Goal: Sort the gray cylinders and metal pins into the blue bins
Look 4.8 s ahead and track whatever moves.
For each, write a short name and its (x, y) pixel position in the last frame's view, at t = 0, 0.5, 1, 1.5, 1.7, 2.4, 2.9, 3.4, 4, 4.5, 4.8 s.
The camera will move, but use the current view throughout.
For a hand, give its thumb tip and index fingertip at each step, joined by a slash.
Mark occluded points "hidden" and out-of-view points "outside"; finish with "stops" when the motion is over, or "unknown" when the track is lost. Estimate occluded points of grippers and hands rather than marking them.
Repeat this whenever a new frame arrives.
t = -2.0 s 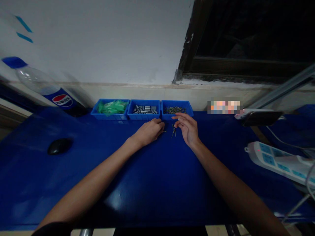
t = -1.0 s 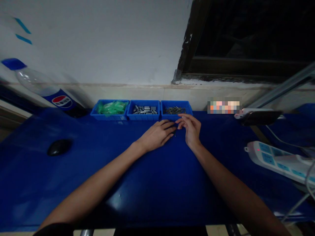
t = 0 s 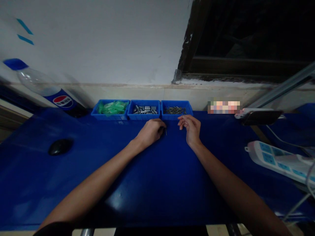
thin metal pin: (162, 129) (164, 123) (168, 122) hidden hidden hidden hidden hidden hidden hidden hidden
thin metal pin: (166, 132) (166, 132) (166, 132) (166, 132) (167, 133) (167, 124) hidden hidden hidden hidden hidden
left hand: (160, 130)/(166, 129) (162, 125)/(169, 122) (170, 123)/(167, 120) (164, 131)/(170, 130) (165, 131)/(167, 132) (166, 126)/(166, 124) (166, 130)/(166, 132) (166, 132)/(172, 131) (166, 129)/(171, 129) (169, 125)/(167, 126) (169, 125)/(168, 127)
right hand: (183, 117)/(179, 119) (180, 118)/(176, 120) (171, 125)/(171, 121) (181, 117)/(179, 111) (182, 117)/(178, 113) (175, 122)/(171, 122) (181, 118)/(178, 113) (182, 118)/(178, 115) (181, 118)/(177, 116) (174, 123)/(172, 122) (175, 122)/(172, 121)

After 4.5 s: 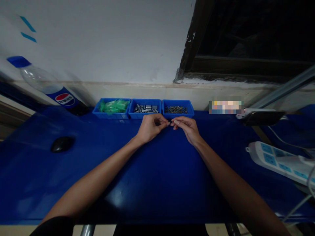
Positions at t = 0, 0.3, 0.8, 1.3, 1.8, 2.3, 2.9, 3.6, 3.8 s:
left hand: (170, 124)/(168, 125) (170, 124)/(169, 126) (166, 119)/(166, 122) (164, 125)/(160, 129) (158, 130)/(156, 133) (153, 132)/(156, 132) (153, 133)/(155, 133) (154, 132)/(155, 133) (147, 122)/(152, 116)
right hand: (175, 122)/(173, 121) (176, 121)/(173, 120) (180, 119)/(177, 113) (180, 118)/(181, 126) (170, 123)/(174, 131) (166, 130)/(164, 131) (165, 132)/(163, 133) (165, 132)/(164, 134) (168, 129)/(167, 130)

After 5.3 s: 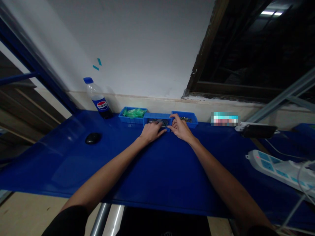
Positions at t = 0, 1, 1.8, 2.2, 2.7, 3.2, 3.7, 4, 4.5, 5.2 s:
blue plastic bin: (185, 119) (185, 119) (185, 119) (185, 119) (185, 121) (187, 117) (158, 116) (152, 120) (148, 123) (157, 124)
pile of gray cylinders: (157, 123) (162, 134) (160, 135) (163, 135) (163, 138) stops
left hand: (165, 131)/(161, 128) (166, 139)/(159, 138) (157, 136)/(156, 128) (160, 139)/(160, 130) (167, 135)/(168, 125) (172, 130)/(170, 117) (159, 118)/(143, 101) (154, 124)/(141, 105) (153, 128)/(143, 105) (163, 130)/(154, 105)
right hand: (168, 127)/(168, 119) (169, 131)/(168, 127) (168, 116)/(169, 109) (172, 117)/(174, 111) (181, 128)/(187, 127) (184, 124)/(190, 125) (175, 130)/(176, 124) (162, 139)/(163, 132) (165, 135)/(165, 130) (174, 130)/(170, 126)

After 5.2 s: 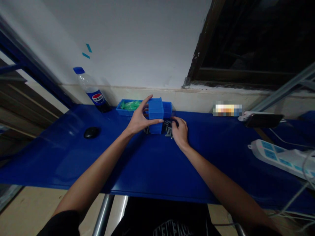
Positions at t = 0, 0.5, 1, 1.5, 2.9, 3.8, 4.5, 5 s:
blue plastic bin: (156, 115) (165, 113) (172, 108) (180, 99) (185, 111) stops
blue plastic bin: (129, 108) (129, 108) (129, 108) (129, 108) (129, 108) (125, 109) (141, 107) (166, 112)
bunch of green plastic bags: (130, 105) (130, 105) (130, 105) (130, 105) (130, 105) (126, 104) (148, 106) (158, 121)
left hand: (162, 122)/(152, 96) (174, 123)/(167, 96) (178, 116)/(173, 92) (165, 119)/(165, 113) (146, 118)/(146, 120) (135, 114)/(137, 108) (154, 120)/(143, 102) (167, 127)/(164, 99)
right hand: (174, 122)/(170, 118) (173, 118)/(173, 114) (168, 125)/(170, 125) (184, 109)/(182, 108) (156, 113)/(151, 110) (139, 114)/(142, 113) (141, 110)/(143, 95) (178, 111)/(165, 109)

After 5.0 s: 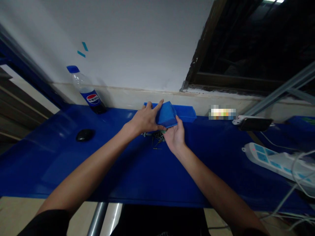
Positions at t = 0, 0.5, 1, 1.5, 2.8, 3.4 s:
blue plastic bin: (165, 115) (164, 119) (162, 117) (135, 110) (128, 110) (128, 110)
bunch of green plastic bags: (157, 124) (164, 135) (164, 135) (164, 135) (152, 144) (152, 134)
left hand: (166, 130)/(163, 102) (163, 134)/(163, 108) (163, 130)/(161, 107) (138, 113)/(128, 101) (156, 133)/(157, 121) (171, 132)/(173, 123)
right hand: (177, 114)/(164, 111) (174, 120)/(171, 116) (178, 119)/(174, 117) (162, 123)/(158, 116) (171, 115)/(169, 116) unknown

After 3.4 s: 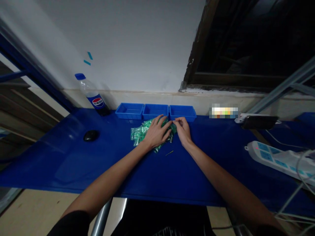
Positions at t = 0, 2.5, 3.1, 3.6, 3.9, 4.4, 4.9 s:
small green plastic bag: hidden hidden hidden hidden (173, 126) (171, 126) (156, 121)
left hand: (170, 131)/(172, 123) (159, 127)/(162, 125) (160, 128)/(163, 126) (159, 127)/(162, 126) (159, 127)/(162, 125) (169, 128)/(165, 127) (153, 116)/(149, 127)

